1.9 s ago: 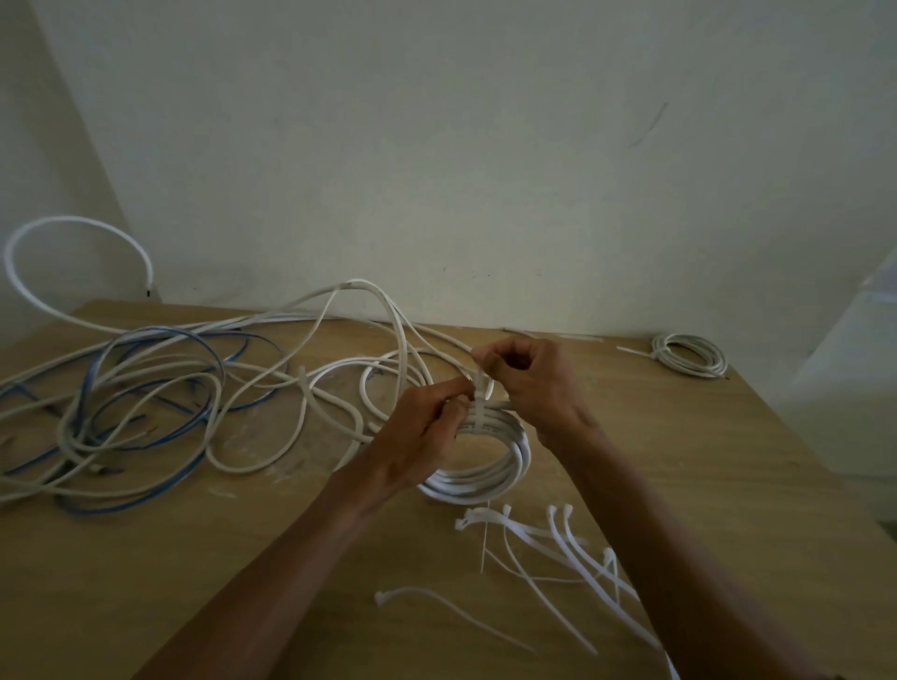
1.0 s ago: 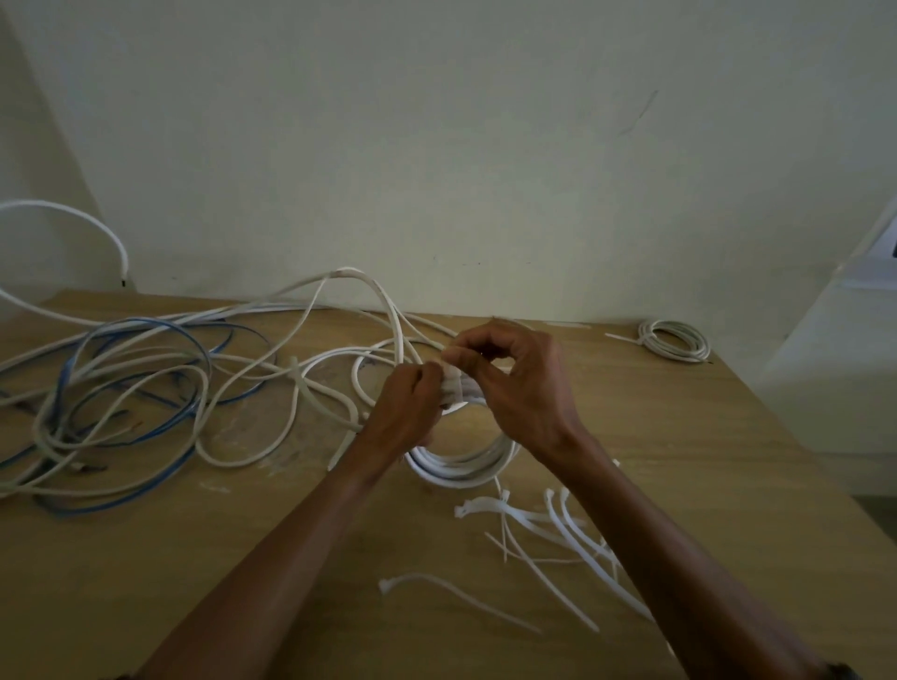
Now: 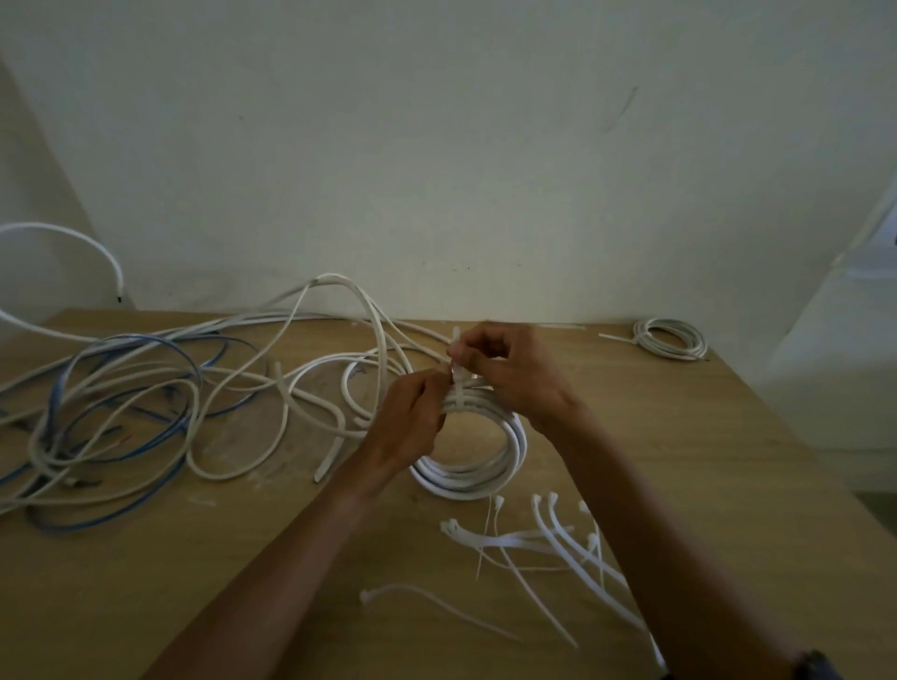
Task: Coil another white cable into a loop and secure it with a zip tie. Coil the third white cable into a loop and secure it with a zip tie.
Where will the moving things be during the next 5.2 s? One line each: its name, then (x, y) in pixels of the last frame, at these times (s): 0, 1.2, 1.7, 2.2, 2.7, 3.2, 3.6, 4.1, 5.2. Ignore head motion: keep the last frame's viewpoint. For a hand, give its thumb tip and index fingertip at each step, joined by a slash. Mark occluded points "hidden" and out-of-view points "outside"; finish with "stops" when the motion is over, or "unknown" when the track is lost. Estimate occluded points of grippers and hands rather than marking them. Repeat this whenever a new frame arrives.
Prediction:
coiled white cable: (468, 446) (468, 441) (522, 360) (589, 360) (666, 339) (684, 330) (687, 324) (680, 330) (680, 330)
white zip tie: (458, 379) (453, 375) (479, 336) (544, 336) (617, 333) (641, 328) (645, 324) (634, 330) (634, 330)
off-white cable: hidden hidden hidden hidden hidden hidden hidden (409, 335) (429, 321)
left hand: (444, 366)/(448, 411) (436, 366)/(444, 408) (468, 333)/(491, 345) (536, 339)/(549, 345) (616, 341)/(618, 343) (645, 366)/(638, 360) (618, 383)/(615, 380) (414, 369)/(419, 370) (343, 383)/(344, 377)
right hand: (454, 352)/(451, 358) (453, 351)/(451, 343) (539, 368)/(533, 384) (597, 355)/(601, 381) (677, 356)/(681, 352) (705, 336)/(701, 353) (693, 338)/(711, 337) (414, 338)/(407, 365) (481, 331)/(478, 339)

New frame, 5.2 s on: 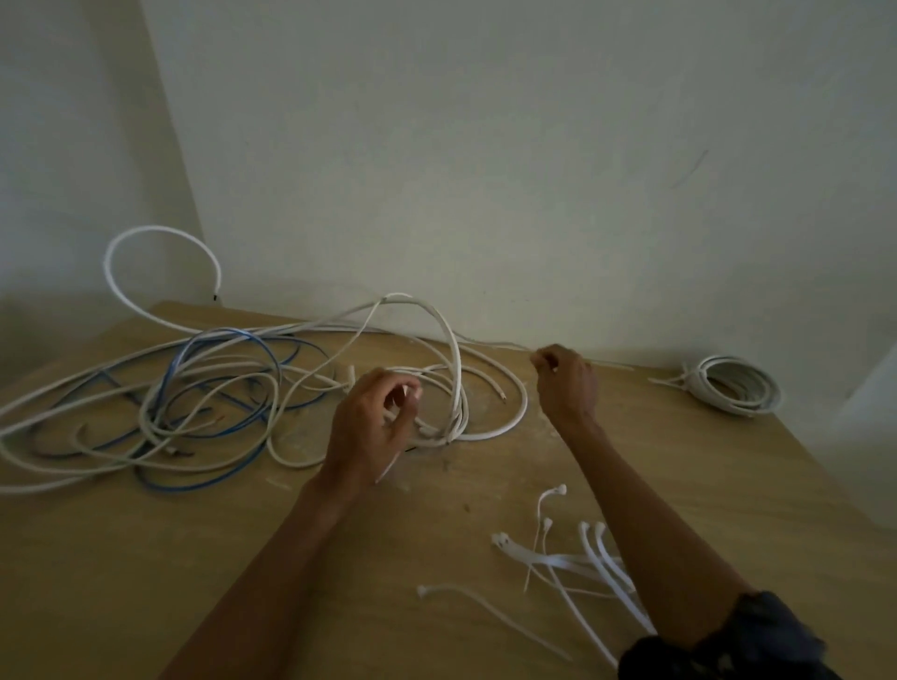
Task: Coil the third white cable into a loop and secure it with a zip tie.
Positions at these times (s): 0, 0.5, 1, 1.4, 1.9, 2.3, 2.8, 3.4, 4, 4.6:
off-white cable: (491, 345) (509, 299) (515, 290) (500, 252) (492, 284) (521, 299) (526, 335) (460, 322) (491, 336) (468, 341)
left hand: (416, 392)/(417, 387) (530, 364)/(527, 357) (464, 271)/(485, 295) (388, 268)/(403, 279) (433, 317)/(441, 322) (562, 319)/(553, 303) (479, 296)/(499, 316) (408, 262)/(418, 267) (443, 281)/(451, 302) (425, 285)/(425, 293)
right hand: (539, 360)/(535, 367) (575, 280)/(560, 289) (535, 329)/(541, 348) (589, 310)/(578, 334) (509, 326)/(502, 344) (576, 296)/(542, 320) (579, 303)/(555, 323) (555, 366)/(563, 400) (640, 314)/(648, 340) (648, 308)/(614, 343)

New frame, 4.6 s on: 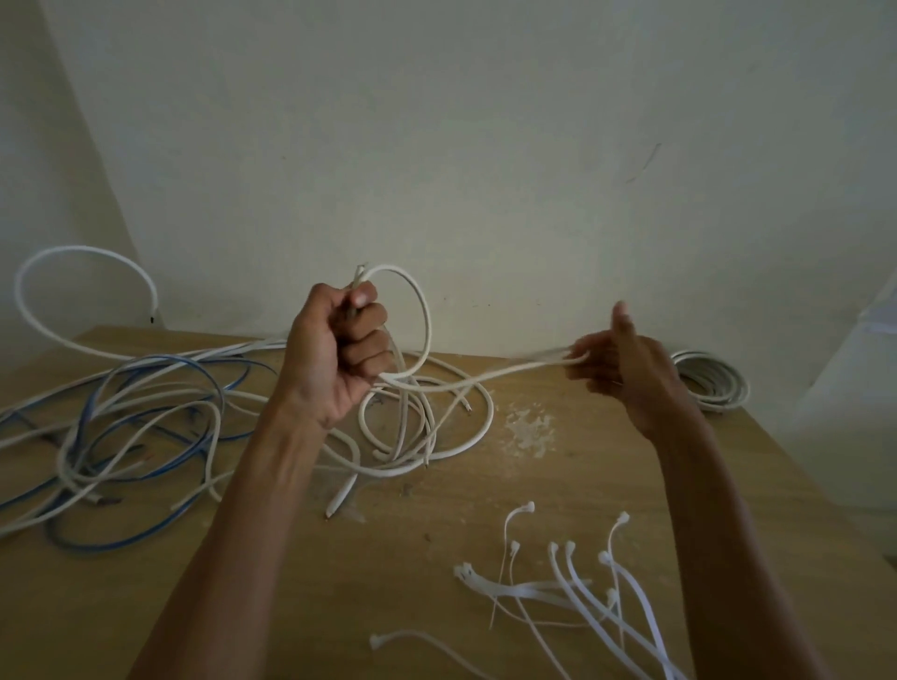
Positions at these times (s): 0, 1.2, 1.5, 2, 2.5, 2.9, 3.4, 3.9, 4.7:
off-white cable: (416, 358) (476, 369) (494, 382) (445, 338) (432, 333) (429, 347) (443, 347) (418, 345) (450, 394)
left hand: (361, 301)/(361, 310) (389, 326)/(398, 336) (440, 328)/(447, 343) (447, 328)/(467, 325) (355, 289)/(360, 317) (345, 276)/(359, 315) (356, 297)/(372, 328) (358, 284)/(361, 324) (443, 330)/(444, 362)
right hand: (607, 311)/(574, 349) (621, 296)/(606, 297) (574, 302)/(536, 306) (438, 357)/(437, 330) (470, 350)/(490, 344) (490, 418)/(468, 365) (542, 322)/(529, 340) (549, 381)/(574, 396) (489, 356)/(462, 320)

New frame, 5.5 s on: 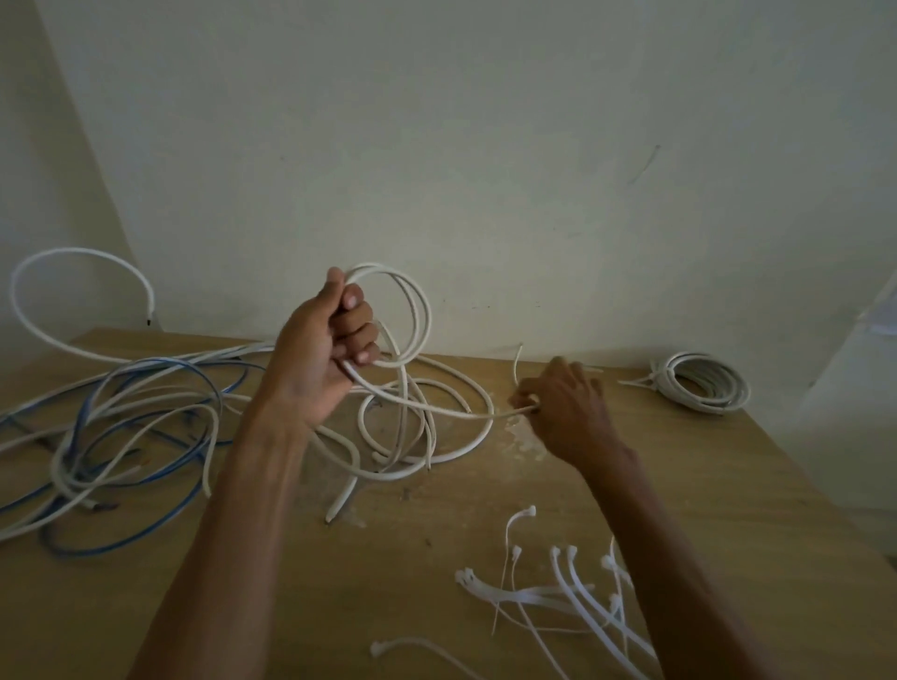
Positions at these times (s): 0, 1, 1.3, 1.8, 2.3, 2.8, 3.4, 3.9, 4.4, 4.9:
off-white cable: (390, 329) (430, 370) (441, 374) (440, 354) (454, 366) (454, 369) (455, 368) (382, 308) (456, 344) (462, 350)
left hand: (340, 273)/(351, 310) (411, 319)/(406, 358) (410, 323)/(418, 359) (417, 302)/(434, 336) (428, 315)/(422, 352) (431, 310)/(435, 355) (423, 301)/(424, 340) (327, 281)/(343, 291) (420, 310)/(440, 326) (431, 325)/(451, 332)
right hand: (516, 403)/(512, 406) (593, 336)/(586, 334) (561, 322)/(546, 306) (419, 393)/(419, 365) (512, 328)/(480, 344) (500, 335)/(486, 333) (514, 319)/(487, 327) (454, 395)/(445, 407) (510, 329)/(551, 286) (535, 321)/(637, 262)

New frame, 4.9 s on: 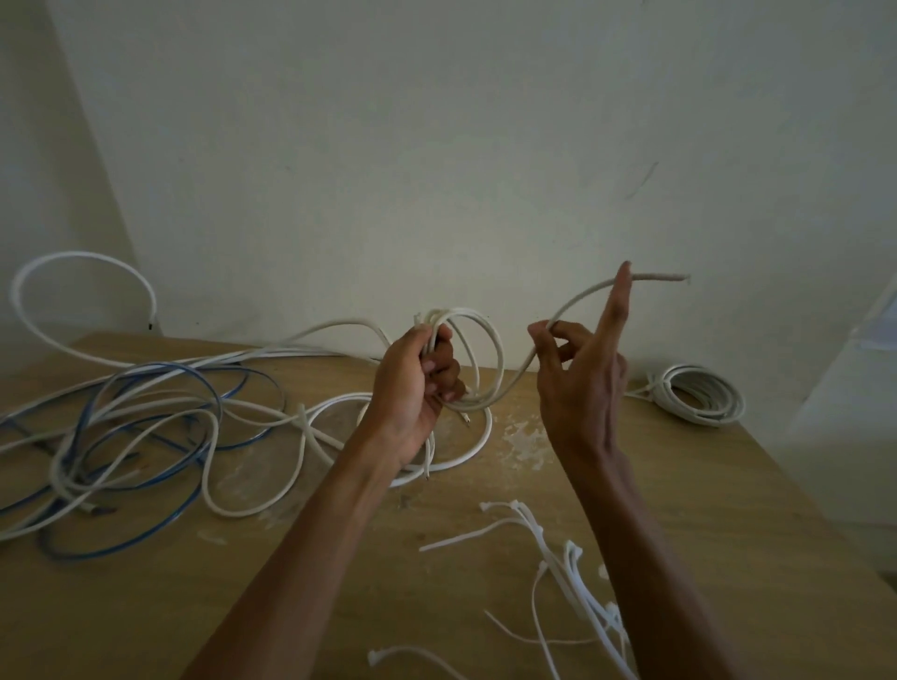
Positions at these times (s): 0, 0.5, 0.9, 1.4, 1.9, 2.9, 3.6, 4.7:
off-white cable: (461, 359) (477, 378) (476, 396) (450, 417) (454, 421) (410, 395) (427, 398) (447, 403)
white zip tie: (472, 533) (472, 533) (472, 533) (472, 533) (472, 533) (481, 449) (496, 367) (459, 403)
left hand: (431, 334)/(451, 341) (445, 347)/(461, 356) (466, 357)/(465, 373) (437, 350)/(458, 376) (426, 356)/(442, 366) (365, 345)/(369, 358) (395, 331)/(403, 349) (423, 335)/(429, 347)
right hand: (533, 332)/(633, 276) (524, 345)/(523, 320) (505, 364)/(480, 323) (459, 366)/(445, 343) (477, 362)/(460, 388) (477, 449)/(474, 444) (496, 371)/(487, 373) (455, 387)/(457, 385)

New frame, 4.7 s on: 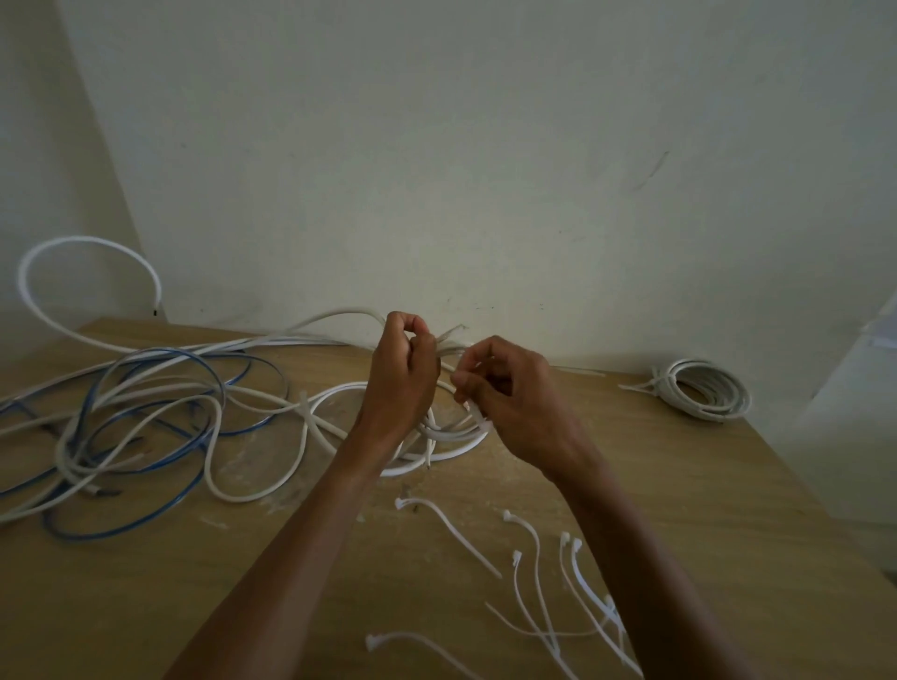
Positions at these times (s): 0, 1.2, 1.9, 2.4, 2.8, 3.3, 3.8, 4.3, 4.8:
off-white cable: (448, 393) (457, 394) (443, 369) (459, 364) (466, 367) (463, 368) (456, 367) (461, 365) (464, 362)
white zip tie: (460, 393) (455, 374) (441, 327) (489, 325) (501, 334) (495, 338) (484, 325) (487, 321) (502, 333)
left hand: (426, 324)/(432, 337) (444, 337)/(440, 355) (433, 307)/(441, 321) (477, 324)/(481, 323) (484, 333)/(499, 316) (477, 334)/(488, 322) (462, 321)/(470, 316) (469, 323)/(477, 313) (480, 330)/(485, 309)
right hand: (457, 377)/(459, 375) (467, 373)/(464, 364) (489, 352)/(469, 352) (510, 317)/(489, 365) (519, 315)/(497, 364) (512, 321)/(495, 368) (503, 332)/(496, 329) (501, 334)/(489, 333) (522, 322)/(507, 335)

